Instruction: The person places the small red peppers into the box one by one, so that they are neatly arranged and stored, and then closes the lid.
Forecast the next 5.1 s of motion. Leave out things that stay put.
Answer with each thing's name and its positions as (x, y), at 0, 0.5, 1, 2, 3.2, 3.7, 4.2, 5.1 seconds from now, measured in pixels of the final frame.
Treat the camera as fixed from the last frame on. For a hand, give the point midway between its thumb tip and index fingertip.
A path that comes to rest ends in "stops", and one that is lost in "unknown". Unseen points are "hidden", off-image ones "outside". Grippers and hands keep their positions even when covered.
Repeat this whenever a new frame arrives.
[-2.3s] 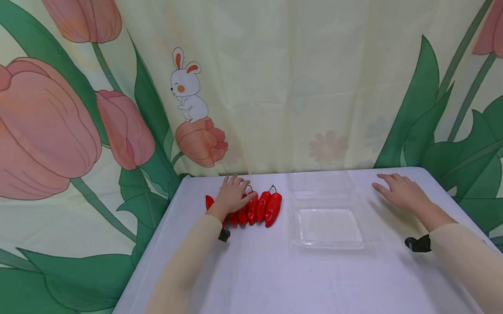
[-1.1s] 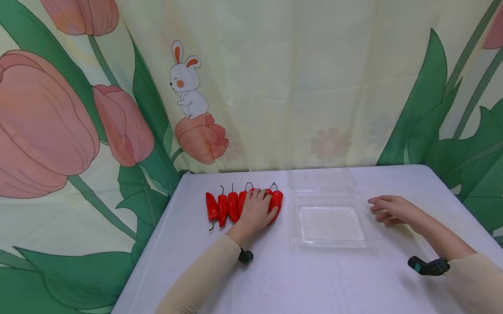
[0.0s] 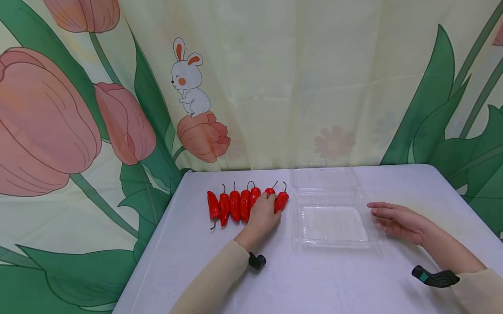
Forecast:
small red pepper: (280, 203) (280, 203) (282, 206) (280, 207) (278, 201) (283, 199) (290, 199) (309, 207)
left hand: (282, 208) (283, 208) (284, 209) (283, 211) (278, 204) (283, 200) (290, 201) (309, 208)

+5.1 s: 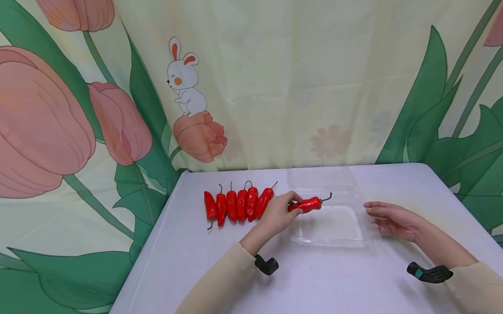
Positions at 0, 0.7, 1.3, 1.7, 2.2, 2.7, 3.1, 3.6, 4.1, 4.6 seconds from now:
small red pepper: (306, 206) (318, 218) (323, 224) (323, 227) (324, 228) (324, 226) (325, 229) stops
left hand: (305, 208) (319, 221) (324, 226) (324, 228) (324, 228) (325, 226) (325, 229) stops

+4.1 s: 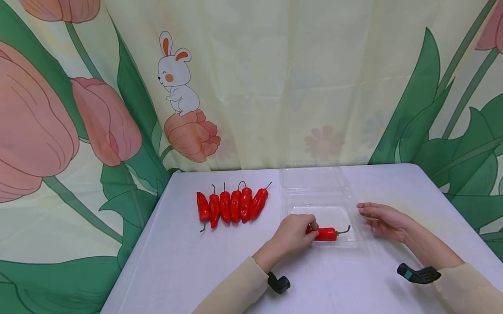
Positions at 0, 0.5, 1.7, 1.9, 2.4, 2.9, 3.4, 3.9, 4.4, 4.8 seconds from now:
left hand: (320, 234) (321, 233) (318, 234) (317, 232) (311, 223) (302, 213) (293, 209) (285, 206) (277, 203) (272, 204)

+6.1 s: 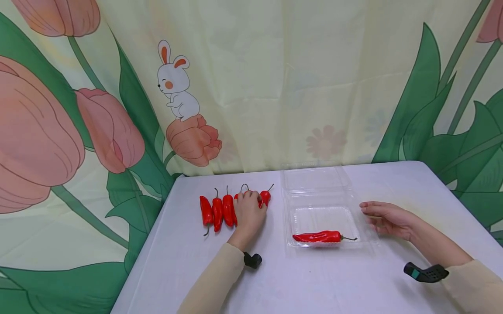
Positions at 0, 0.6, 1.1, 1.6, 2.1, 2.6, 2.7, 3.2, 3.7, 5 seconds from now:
small red pepper: (263, 201) (263, 200) (267, 201) (269, 200) (266, 200) (264, 197) (265, 197) (271, 196) (276, 198) (286, 200)
left hand: (265, 204) (266, 204) (269, 205) (272, 204) (269, 204) (269, 201) (269, 201) (274, 199) (279, 201) (289, 203)

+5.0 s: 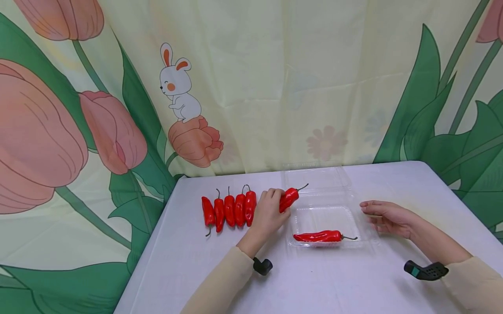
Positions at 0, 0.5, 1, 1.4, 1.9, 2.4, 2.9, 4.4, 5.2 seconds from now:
small red pepper: (287, 200) (295, 201) (304, 203) (310, 207) (317, 211) (320, 215) (319, 218) (319, 225) (316, 225)
left hand: (290, 203) (298, 205) (306, 208) (311, 211) (317, 216) (321, 219) (322, 222) (318, 226) (314, 223)

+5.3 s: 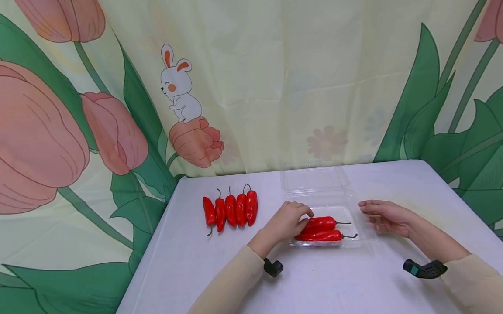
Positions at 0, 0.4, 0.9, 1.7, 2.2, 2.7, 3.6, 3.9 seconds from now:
left hand: (314, 222) (311, 217) (306, 214) (294, 208) (290, 208) (282, 209) (268, 207) (261, 205)

